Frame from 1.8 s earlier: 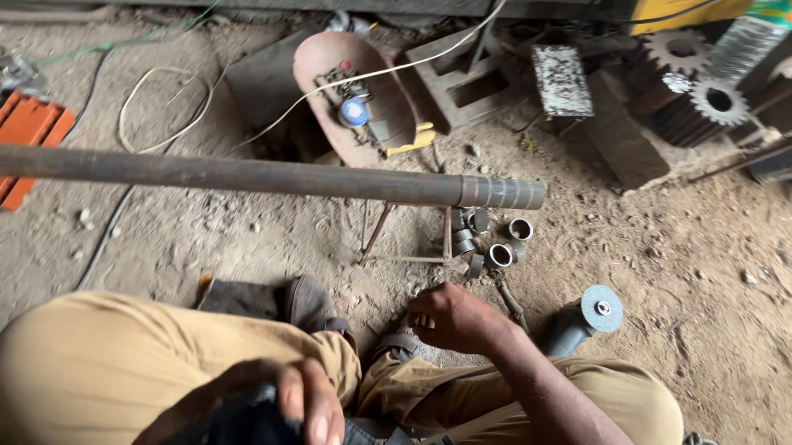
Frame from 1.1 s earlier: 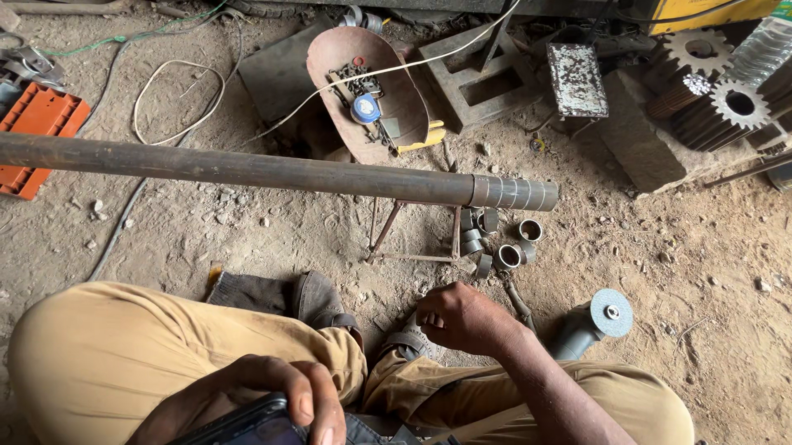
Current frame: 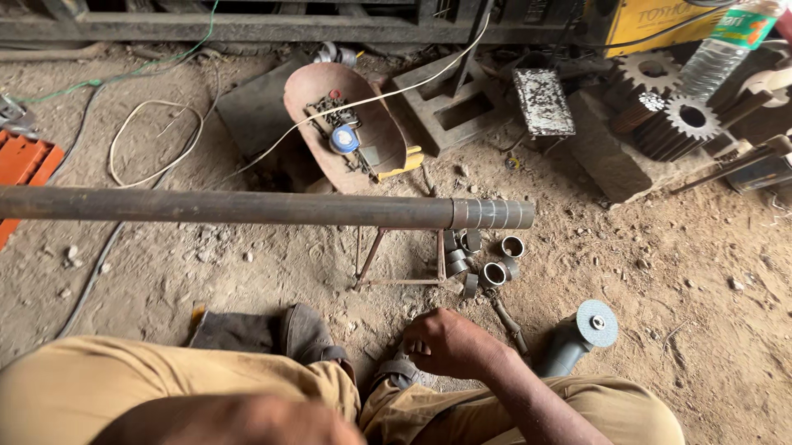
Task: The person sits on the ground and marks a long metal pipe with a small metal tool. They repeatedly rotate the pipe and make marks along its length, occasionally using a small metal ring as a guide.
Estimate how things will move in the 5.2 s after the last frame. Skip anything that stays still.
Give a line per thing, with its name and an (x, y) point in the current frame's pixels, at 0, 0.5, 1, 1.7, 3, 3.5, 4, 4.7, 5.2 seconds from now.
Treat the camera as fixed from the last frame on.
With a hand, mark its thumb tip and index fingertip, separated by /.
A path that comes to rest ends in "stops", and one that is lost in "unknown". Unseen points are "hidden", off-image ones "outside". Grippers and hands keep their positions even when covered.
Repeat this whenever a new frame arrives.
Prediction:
left hand: outside (335, 293)/(341, 262) (345, 314)/(351, 282) (345, 317)/(350, 285) (390, 343)/(388, 333) (386, 331)/(387, 322) (382, 325)/(387, 325) (383, 319)/(385, 316) (383, 320)/(385, 314)
right hand: (406, 350)/(403, 349) (406, 347)/(404, 344) (406, 353)/(402, 344) (405, 350)/(401, 341) (397, 320)/(396, 312) (393, 323)/(392, 314) (392, 322)/(389, 310) stops

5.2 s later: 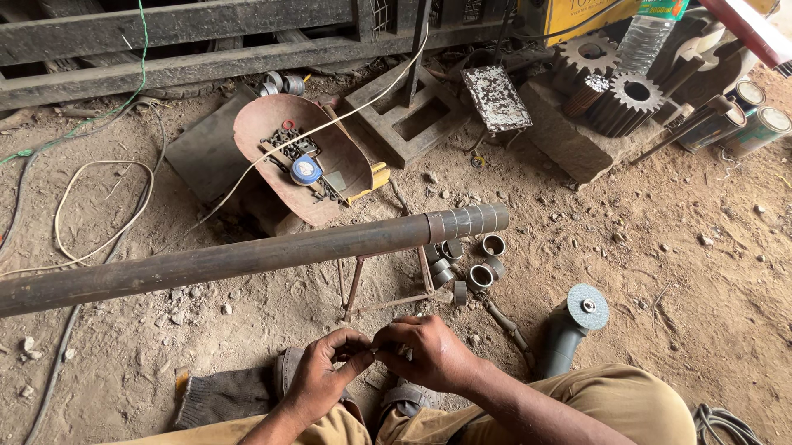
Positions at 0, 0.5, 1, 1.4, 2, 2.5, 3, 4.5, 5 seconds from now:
long metal pipe: (256, 256) (256, 256) (256, 256) (256, 256) (256, 256) (256, 256) (256, 256) (292, 255) (292, 254)
small marking tool: (374, 350) (376, 345) (375, 347) (376, 347) (379, 340) (440, 305) (479, 208) hidden hidden
left hand: (372, 358)/(373, 350) (373, 360)/(373, 354) (372, 359)/(373, 354) (371, 361)/(371, 354) (370, 357)/(370, 343) (357, 343)/(350, 306) (320, 422)/(337, 328) (311, 281)/(309, 229) (307, 276)/(305, 241)
right hand: (379, 360)/(377, 345) (383, 351)/(379, 338) (383, 353)/(381, 342) (383, 352)/(380, 341) (383, 347)/(381, 339) (416, 296)/(412, 294) (450, 209)/(449, 206) (494, 218)/(492, 215) (500, 227)/(501, 222)

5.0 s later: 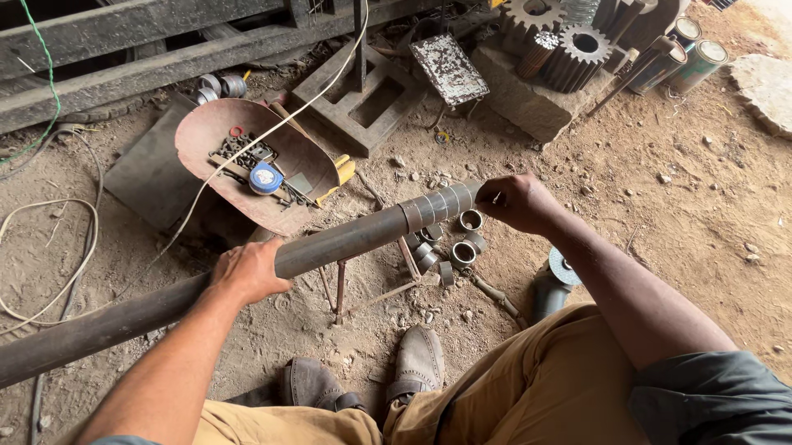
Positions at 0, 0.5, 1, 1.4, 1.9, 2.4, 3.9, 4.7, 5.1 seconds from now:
long metal pipe: (266, 265) (263, 264) (254, 273) (247, 276) (245, 277) (239, 278) (232, 281) (242, 278) (231, 275)
left hand: (288, 287)/(279, 250) (290, 290)/(278, 244) (279, 288)/(277, 255) (275, 285)/(275, 255) (282, 284)/(280, 247) (278, 287)/(276, 253) (271, 290)/(263, 255) (281, 287)/(275, 244) (274, 290)/(261, 247)
right hand: (479, 204)/(479, 199) (449, 204)/(451, 208) (408, 203)/(408, 200) (403, 203)/(400, 202) (407, 204)/(405, 202) (409, 206)/(405, 202) (408, 202)/(406, 202) (416, 200)/(416, 200) (412, 203)/(408, 201)

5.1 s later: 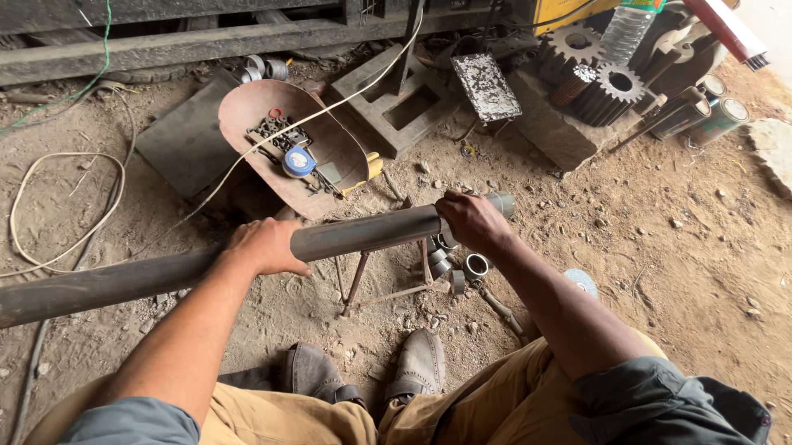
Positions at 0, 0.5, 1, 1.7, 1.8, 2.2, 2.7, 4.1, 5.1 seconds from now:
metal guide ring: (444, 220) (448, 225) (458, 227) (452, 224) stops

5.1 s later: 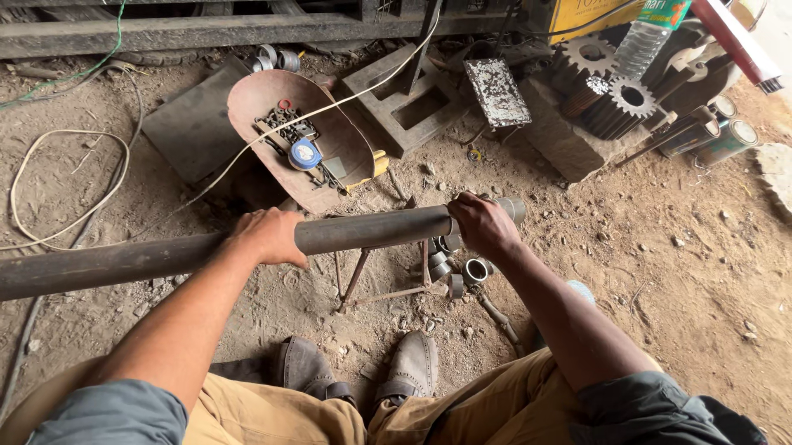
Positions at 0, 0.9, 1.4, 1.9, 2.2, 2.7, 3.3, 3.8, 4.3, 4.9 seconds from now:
long metal pipe: (266, 244) (266, 245) (266, 243) (299, 245) (304, 246) (302, 243) stops
left hand: (303, 266)/(298, 230) (301, 262)/(299, 229) (303, 263)/(300, 225) (367, 258)/(352, 197) (450, 252)/(451, 194) (463, 249)/(453, 200) (466, 247)/(452, 202) (464, 244)/(448, 204) (460, 242)/(447, 204) (448, 248)/(444, 200)
right hand: (457, 214)/(451, 211) (457, 208)/(452, 205) (503, 196)/(502, 196) (436, 340)/(440, 338) (433, 345)/(432, 343) (438, 346)/(435, 342) (435, 351)/(432, 345) (437, 354)/(435, 351) stops

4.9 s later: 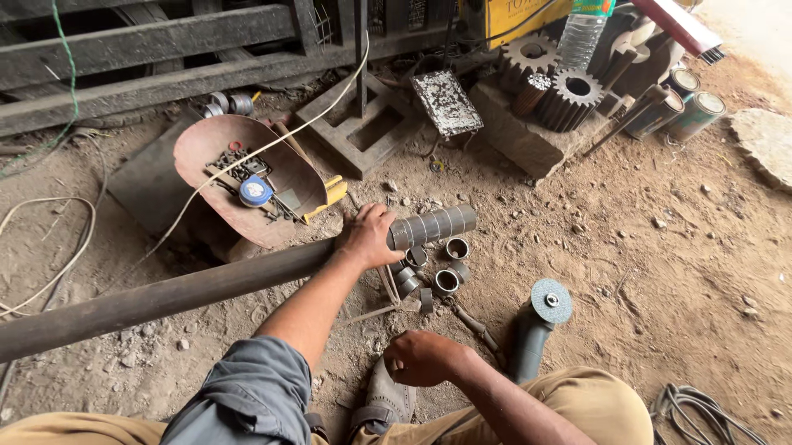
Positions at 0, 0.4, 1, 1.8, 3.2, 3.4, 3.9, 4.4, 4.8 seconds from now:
left hand: (400, 260)/(390, 214) (402, 261)/(390, 212) (394, 256)/(383, 224) (399, 257)/(383, 234) (397, 257)/(382, 226) stops

